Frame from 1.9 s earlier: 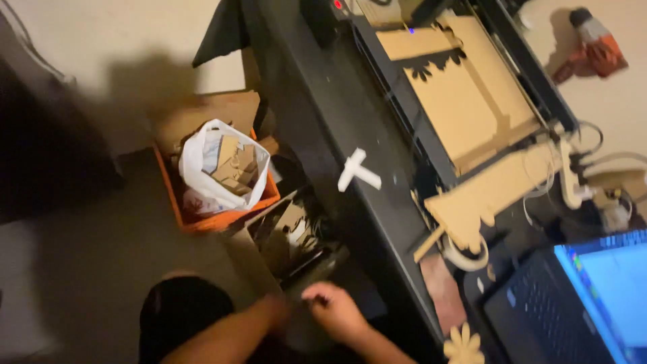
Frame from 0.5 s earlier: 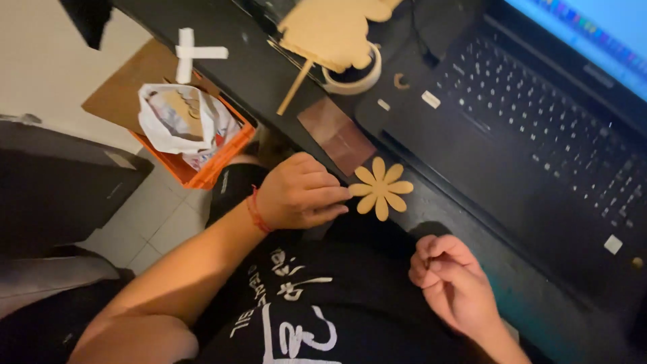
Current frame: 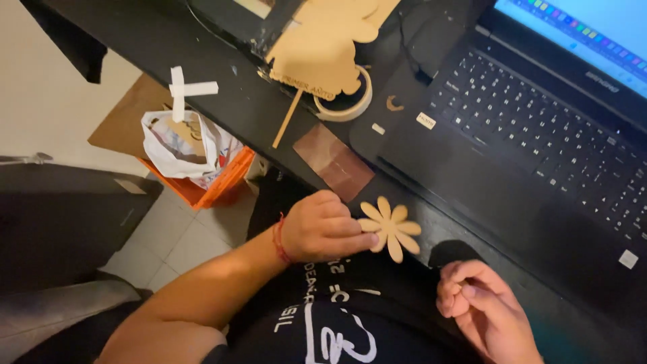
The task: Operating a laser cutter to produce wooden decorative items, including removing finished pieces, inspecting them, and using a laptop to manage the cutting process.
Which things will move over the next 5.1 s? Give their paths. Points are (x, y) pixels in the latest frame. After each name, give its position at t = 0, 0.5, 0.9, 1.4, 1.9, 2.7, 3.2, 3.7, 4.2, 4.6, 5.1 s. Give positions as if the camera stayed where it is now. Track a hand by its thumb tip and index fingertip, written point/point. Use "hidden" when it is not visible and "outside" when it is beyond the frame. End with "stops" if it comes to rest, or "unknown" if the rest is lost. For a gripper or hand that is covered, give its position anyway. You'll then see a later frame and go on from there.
wooden daisy cutout: (389, 229) (399, 241) (360, 225) (379, 230) (373, 220) (381, 213) (382, 211) (373, 210) (328, 165) outside outside
wooden cake topper with stick: (318, 51) (318, 51) (318, 51) (335, 50) (344, 42) outside outside outside stops
left hand: (365, 239)/(378, 237) (340, 249)/(357, 245) (281, 130)/(266, 120) (294, 123)/(297, 121) (265, 126)/(263, 138) outside outside (269, 142)/(278, 134) (281, 184)/(286, 172) outside outside
right hand: (462, 291)/(453, 282) (414, 252)/(403, 269) (362, 240)/(352, 255) (377, 245)/(372, 266) (380, 233)/(366, 244) (390, 224)/(371, 216) (389, 220)/(373, 220) (374, 227)/(358, 213) (347, 239)/(332, 228) (363, 231)/(349, 226) (369, 228)/(360, 217)

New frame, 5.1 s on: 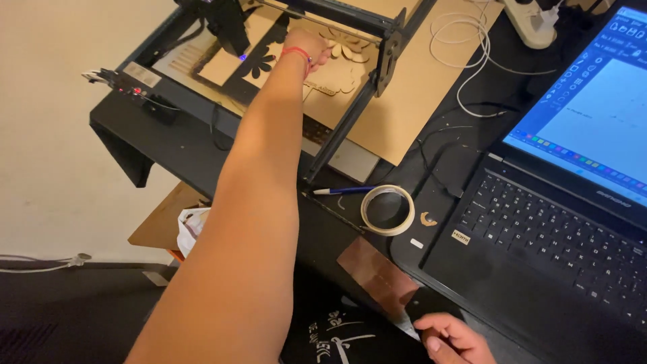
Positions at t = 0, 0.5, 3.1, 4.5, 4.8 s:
wooden daisy cutout: (343, 44) (344, 44) (338, 56) hidden (358, 52)
left hand: (317, 49)/(323, 49) (316, 44)/(316, 50) (300, 72)/(304, 77) (367, 70)/(350, 70) (358, 74)/(345, 77)
right hand: (427, 340)/(414, 326) (428, 328)/(418, 317) (436, 325)/(429, 313) (430, 322)/(428, 310) (436, 324)/(433, 311)

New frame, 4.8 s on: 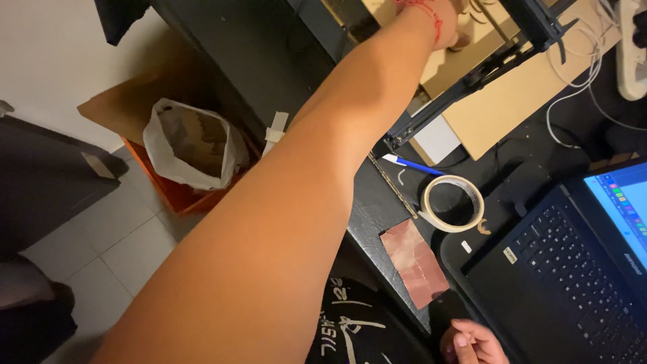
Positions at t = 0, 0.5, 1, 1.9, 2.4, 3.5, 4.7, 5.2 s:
wooden daisy cutout: (473, 7) outside outside (467, 1) (469, 2) (483, 13) outside outside
left hand: (459, 35)/(437, 29) (449, 27)/(454, 3) (445, 29)/(424, 32) (464, 33)/(443, 16) (458, 27)/(443, 6) (449, 25)/(444, 29) (471, 24)/(415, 13) (429, 9)/(411, 3)
right hand: (457, 335)/(455, 321) (457, 334)/(455, 319) (455, 331)/(453, 317) (458, 330)/(455, 316) (458, 330)/(456, 316) (450, 327)/(450, 315) (491, 345)/(481, 331) (470, 339)/(461, 325)

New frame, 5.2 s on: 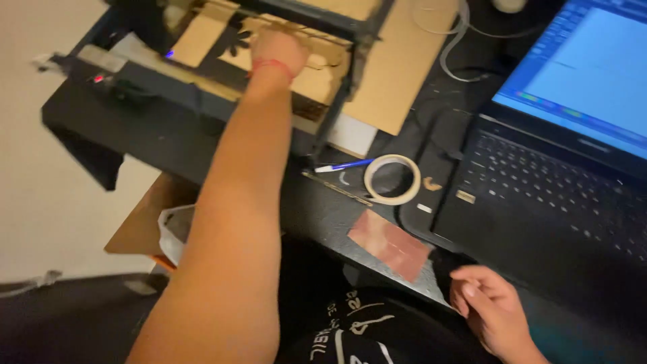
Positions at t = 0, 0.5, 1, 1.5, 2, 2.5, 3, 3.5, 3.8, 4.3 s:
left hand: (300, 42)/(290, 44) (277, 45)/(277, 44) (293, 52)/(313, 40) (302, 60)/(312, 34) (303, 59)/(312, 36) (297, 65)/(307, 52) (299, 62)/(309, 32) (286, 43)/(288, 51) (269, 41)/(269, 30) (268, 47)/(275, 28)
right hand: (466, 282)/(452, 272) (458, 279)/(448, 270) (454, 276)/(445, 267) (454, 276)/(447, 267) (451, 274)/(445, 266) (451, 274)/(445, 265) (450, 275)/(444, 268) (448, 274)/(441, 268) (452, 278)/(445, 271) (455, 281)/(449, 273)

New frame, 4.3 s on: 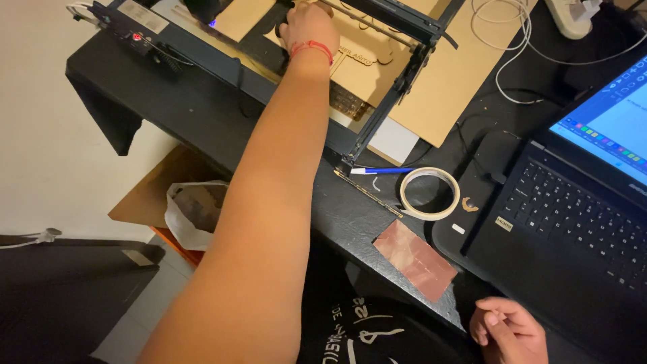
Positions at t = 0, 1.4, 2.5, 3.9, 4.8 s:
left hand: (318, 33)/(328, 14) (315, 57)/(299, 69) (436, 299)/(445, 297) (411, 280)/(427, 273) (424, 274)/(428, 253)
right hand: (486, 314)/(480, 303) (502, 344)/(506, 341) outside (459, 296)/(480, 310) (466, 330)/(454, 323)

